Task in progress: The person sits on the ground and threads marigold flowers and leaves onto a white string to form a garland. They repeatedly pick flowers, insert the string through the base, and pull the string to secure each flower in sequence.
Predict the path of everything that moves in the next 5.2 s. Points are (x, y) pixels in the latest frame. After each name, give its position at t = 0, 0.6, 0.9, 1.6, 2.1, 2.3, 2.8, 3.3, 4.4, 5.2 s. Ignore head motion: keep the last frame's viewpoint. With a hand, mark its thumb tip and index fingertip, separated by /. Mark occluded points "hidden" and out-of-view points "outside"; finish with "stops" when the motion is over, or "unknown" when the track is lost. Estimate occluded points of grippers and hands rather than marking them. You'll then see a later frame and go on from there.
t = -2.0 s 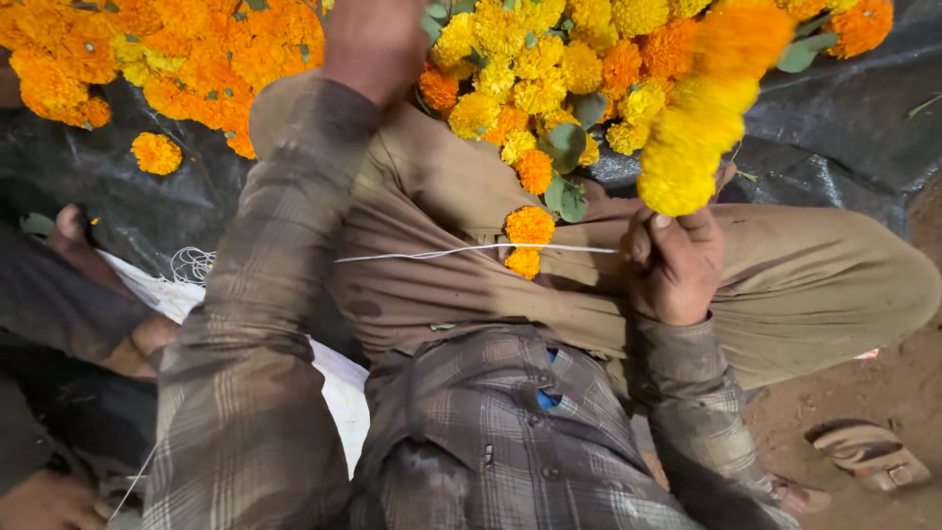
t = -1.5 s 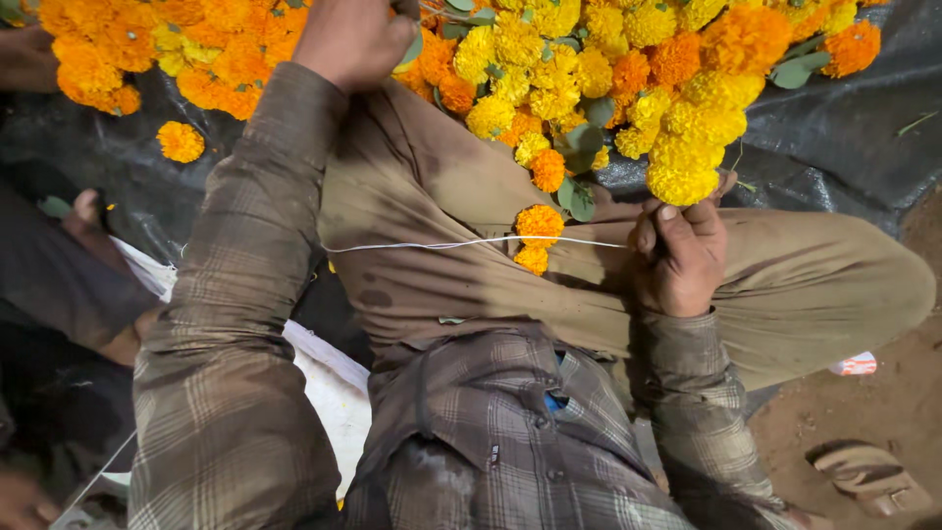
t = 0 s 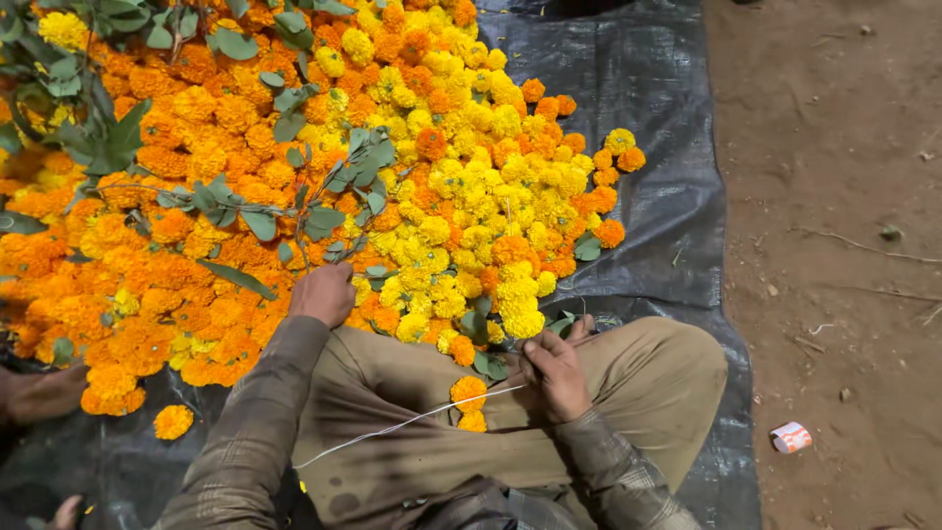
marigold garland section: (517, 291) (520, 291) (519, 291) (471, 368) (471, 365) (470, 364) (480, 348) (477, 343) (532, 312) (500, 369)
white string: (405, 423) (408, 423) (408, 422) (416, 433) (421, 432) (422, 430) (435, 422) (440, 412) (460, 407) (457, 465)
long thin needle: hidden hidden (510, 209) (464, 263) (428, 303) (426, 300) (436, 277) hidden hidden hidden
green leaf: hidden hidden hidden (383, 283) (406, 291) (401, 293) (438, 301) (454, 302) (523, 255) (468, 312)
left hand: (347, 284)/(346, 281) (351, 291)/(349, 287) (357, 285)/(346, 256) (370, 278)/(366, 270) (393, 293)/(388, 281) (388, 296)/(384, 291) (420, 320)/(423, 305) (449, 329)/(450, 299) unknown
right hand: (530, 344)/(528, 351) (533, 342)/(522, 344) (531, 343)/(524, 344) (504, 423)/(492, 414) (502, 418)/(493, 415) (502, 418)/(490, 411) (506, 397)/(503, 399) (506, 390)/(498, 392) (547, 369)/(539, 366) (532, 420)/(526, 418)

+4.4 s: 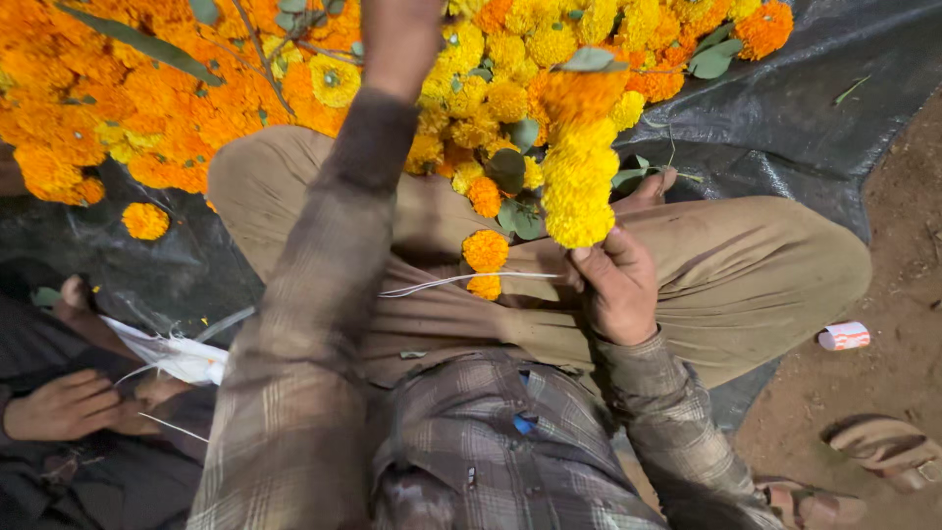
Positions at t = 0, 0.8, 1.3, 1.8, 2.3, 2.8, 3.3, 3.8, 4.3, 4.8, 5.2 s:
marigold garland section: (581, 162) (519, 240) (516, 241) (511, 236) (485, 228) (495, 230) (600, 167) (541, 176) (497, 303) (483, 338) (426, 327)
white string: (459, 277) (450, 335) (452, 335) (453, 341) (445, 342) (454, 334) (454, 312) (435, 312) (261, 395) (262, 415) (586, 254)
green leaf: (592, 60) (495, 141) (491, 144) (501, 150) (480, 138) (502, 162) (620, 107) (548, 128) (533, 276) (516, 305) (463, 312)
yellow marigold: hidden (400, 115) (389, 121) (446, 156) (422, 144) (449, 153) (590, 79) (522, 99) (528, 291) (516, 313) (472, 307)
right hand: (581, 249)/(572, 240) (547, 310)/(540, 304) (547, 311)/(540, 307) (528, 313)/(520, 307) (508, 304)/(510, 313) (508, 291)/(498, 283) (601, 245)/(590, 234) (553, 249)/(543, 235) (590, 216)/(584, 209) (568, 274)/(555, 256) (803, 157)/(788, 207)

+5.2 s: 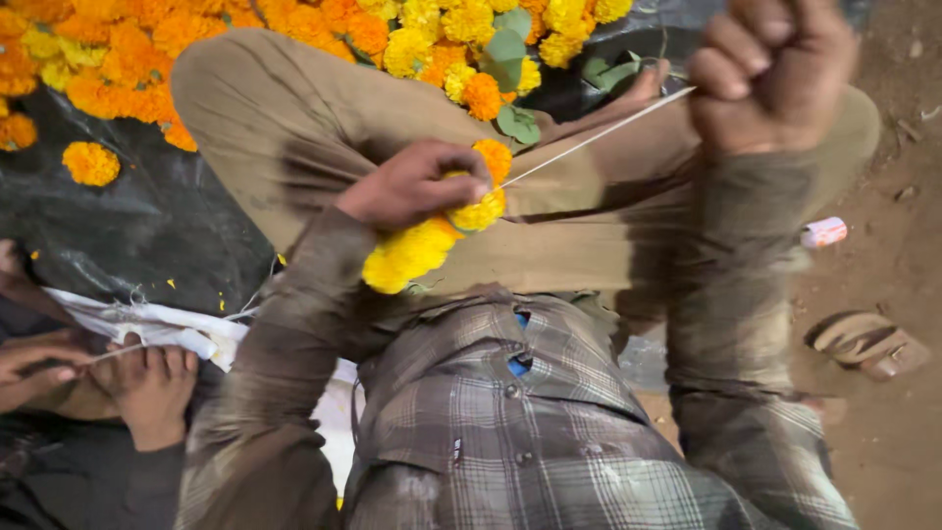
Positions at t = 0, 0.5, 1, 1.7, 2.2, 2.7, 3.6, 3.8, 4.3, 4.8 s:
marigold garland section: (427, 243) (314, 236) (313, 273) stops
white string: (589, 140) (552, 182) (529, 163) (464, 187) (461, 189) (444, 203) (429, 197) (429, 210) (421, 223) (424, 218)
long thin needle: hidden hidden hidden (553, 149) (551, 154) (541, 106) (521, 12) outside (438, 53) (415, 33)
green leaf: (473, 202) (405, 219) (335, 237) stops
yellow marigold: (477, 206) (363, 216) (370, 242) stops
yellow marigold: hidden hidden hidden outside (440, 2) (512, 71) (526, 70) (514, 83) (504, 165) (498, 160)
left hand: (479, 191)/(479, 190) (400, 143)/(406, 113) unknown
right hand: outside/(790, 45) (804, 20)/(782, 42) (683, 77)/(667, 84) (561, 169)/(550, 170) (561, 175)/(551, 176) (535, 134)/(524, 140) (545, 111)/(537, 120) (536, 122)/(532, 135) (527, 197)/(527, 204) (525, 194)/(524, 202)

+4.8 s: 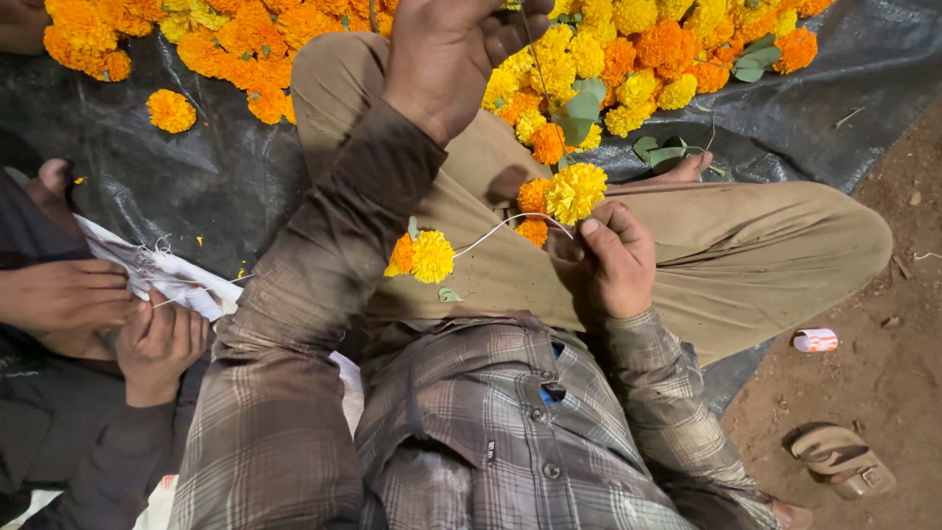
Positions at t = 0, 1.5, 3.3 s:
yellow marigold: (575, 193) (597, 149) (568, 164)
yellow marigold: hidden (609, 124) (582, 135)
left hand: outside (504, 29)/(493, 16) (569, 109)/(579, 90)
right hand: (591, 225)/(588, 231) (606, 175)/(602, 190) (586, 192)/(583, 202)

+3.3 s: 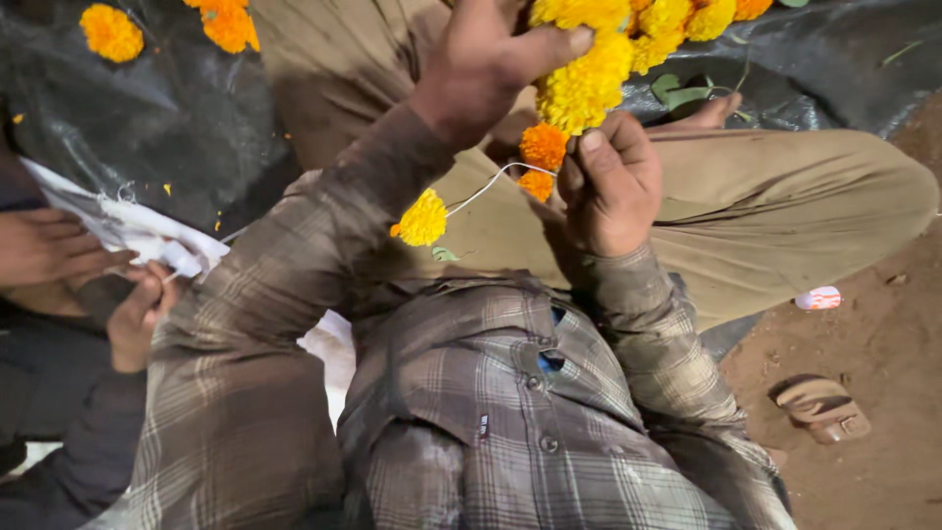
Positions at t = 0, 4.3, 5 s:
white string: (493, 178) (588, 192) (487, 194)
right hand: (593, 140)/(588, 152) (905, 142)/(876, 142) (595, 167)/(580, 166)

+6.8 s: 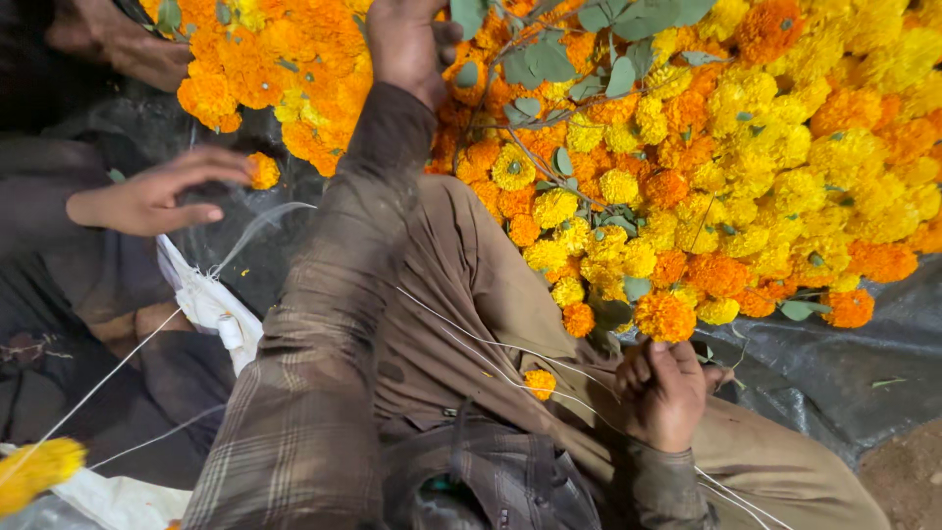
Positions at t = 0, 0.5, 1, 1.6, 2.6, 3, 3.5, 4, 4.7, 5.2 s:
white string: (486, 342) (503, 328) (502, 306) (509, 295) (492, 360) (410, 331) (504, 378) (482, 368) (490, 377) (488, 377)
long thin needle: (702, 228) hidden hidden hidden hidden hidden hidden hidden (594, 302) (592, 297)
orange marigold: (664, 317) (676, 296) (665, 274) (670, 269) (588, 343) (572, 355) (678, 350) (619, 369) (602, 402) (595, 398)
green leaf: hidden hidden hidden hidden (558, 233) (581, 352) (692, 329) (623, 344) (610, 379) (603, 377)
yellow marigold: hidden hidden hidden hidden hidden hidden hidden (588, 226) (573, 252) (566, 246)
left hand: outside outside outside (442, 27)/(437, 29) (555, 239)/(558, 229) (556, 328)/(568, 332) (581, 262)/(616, 252) (560, 214)/(587, 201) (541, 242)/(557, 233) (560, 256)/(570, 231)
right hand: (663, 344)/(655, 353) (671, 323)/(657, 325) (659, 297)/(653, 309) (664, 292)/(656, 300) (591, 372)/(590, 388) (568, 390)/(560, 397) (658, 379)/(648, 369) (616, 404)/(611, 404) (602, 437)/(601, 445) (595, 435)/(591, 438)

